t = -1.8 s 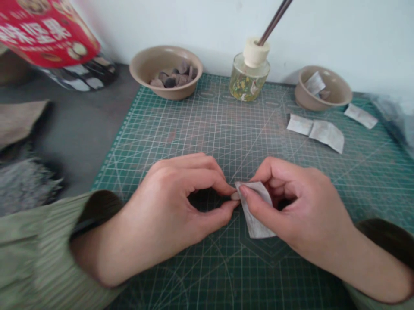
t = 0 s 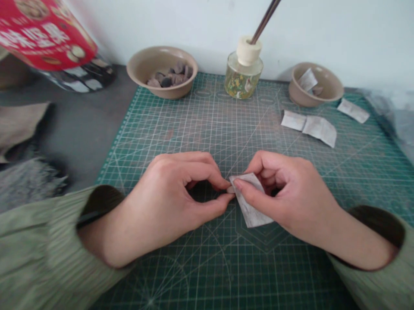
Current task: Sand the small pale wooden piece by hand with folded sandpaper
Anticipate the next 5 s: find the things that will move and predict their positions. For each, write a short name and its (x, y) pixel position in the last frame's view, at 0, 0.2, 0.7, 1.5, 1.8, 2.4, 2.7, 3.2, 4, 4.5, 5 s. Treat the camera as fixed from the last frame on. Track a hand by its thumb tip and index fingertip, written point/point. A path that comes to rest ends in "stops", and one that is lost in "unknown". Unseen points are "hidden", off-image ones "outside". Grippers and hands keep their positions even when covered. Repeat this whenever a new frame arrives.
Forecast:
folded grey sandpaper: (252, 201) (252, 197) (252, 199) (255, 201) (251, 197) (255, 200) (255, 199) (254, 199) (264, 194) (255, 204) (255, 202)
right hand: (230, 191)/(250, 195) (231, 187)/(250, 192) (235, 185)/(250, 194) (237, 186)/(252, 195) (237, 186)/(253, 195) (237, 185)/(254, 193) (236, 185)/(253, 192) (237, 186)/(254, 193) (229, 189)/(264, 187) (231, 194)/(252, 198) (238, 189)/(254, 198)

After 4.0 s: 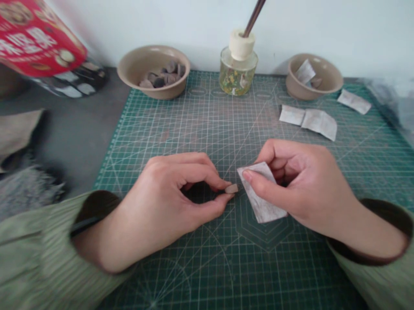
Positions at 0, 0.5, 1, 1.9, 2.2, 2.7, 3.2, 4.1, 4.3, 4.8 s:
folded grey sandpaper: (262, 193) (254, 203) (253, 201) (253, 201) (250, 195) (250, 196) (252, 196) (266, 175) (265, 170) (259, 196)
right hand: (226, 189)/(262, 185) (229, 193)/(250, 197) (236, 188)/(252, 197) (237, 186)/(252, 195) (238, 186)/(253, 194) (236, 186)/(254, 194) (236, 185)/(255, 192) (229, 162)/(274, 168) (230, 161)/(272, 166) (231, 184)/(258, 192)

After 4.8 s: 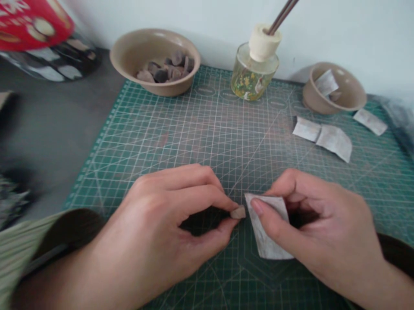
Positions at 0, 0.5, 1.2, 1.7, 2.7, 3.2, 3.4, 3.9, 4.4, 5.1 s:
small pale wooden piece: (238, 213) (236, 214) (234, 211) (236, 203) (235, 200) stops
folded grey sandpaper: (270, 226) (262, 233) (256, 227) (261, 225) (259, 221) (258, 226) (258, 225) (259, 224) (259, 219) (257, 216)
left hand: (231, 208)/(233, 219) (230, 207)/(228, 222) (228, 206)/(230, 220) (229, 204)/(233, 208) (226, 201)/(228, 204) stops
right hand: (238, 206)/(268, 221) (238, 212)/(262, 230) (248, 210)/(260, 230) (242, 207)/(264, 223) (236, 203)/(260, 213) (236, 207)/(259, 217) (235, 205)/(258, 216) (237, 202)/(258, 216) (234, 201)/(258, 212) (230, 201)/(257, 210)

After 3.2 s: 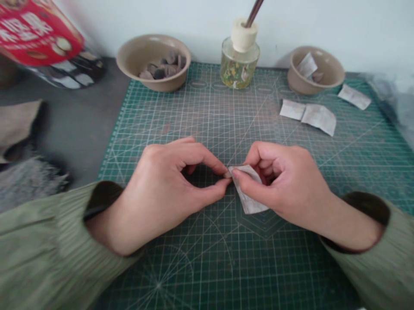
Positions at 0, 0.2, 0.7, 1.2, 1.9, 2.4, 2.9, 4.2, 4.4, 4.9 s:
folded grey sandpaper: (249, 189) (249, 189) (250, 188) (248, 183) (247, 181) (247, 180) (245, 179) (248, 182) stops
right hand: (230, 178)/(249, 182) (229, 176)/(248, 182) (230, 174)/(248, 181) (227, 172)/(248, 178) (224, 172)/(247, 176) (228, 169)/(247, 175) stops

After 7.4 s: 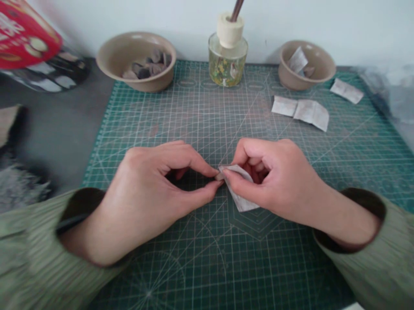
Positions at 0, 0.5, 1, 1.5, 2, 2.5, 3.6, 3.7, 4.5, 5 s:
folded grey sandpaper: (241, 188) (243, 188) (237, 181) (237, 181) (240, 183) (242, 188) (237, 180) (242, 189) (239, 183) (256, 176)
right hand: (222, 172)/(240, 179) (224, 175)/(242, 181) (221, 170)/(241, 177) (222, 170)/(241, 177) (225, 170)/(243, 178) (223, 173)/(241, 179) (222, 169)/(241, 178) (221, 172)/(240, 180) (224, 175)/(243, 181) (230, 168)/(259, 171)

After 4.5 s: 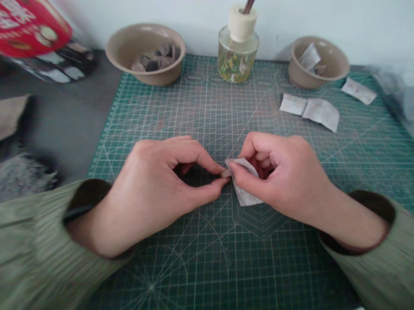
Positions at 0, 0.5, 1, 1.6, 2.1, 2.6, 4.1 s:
folded grey sandpaper: (246, 182) (264, 176) (262, 180) (260, 183) (248, 189) (247, 190) (246, 186)
right hand: (231, 173)/(250, 180) (237, 166)/(268, 170) (242, 166)/(267, 178) (242, 167)/(264, 180) (236, 174)/(251, 184) (232, 177)/(250, 185) (234, 178)/(249, 183)

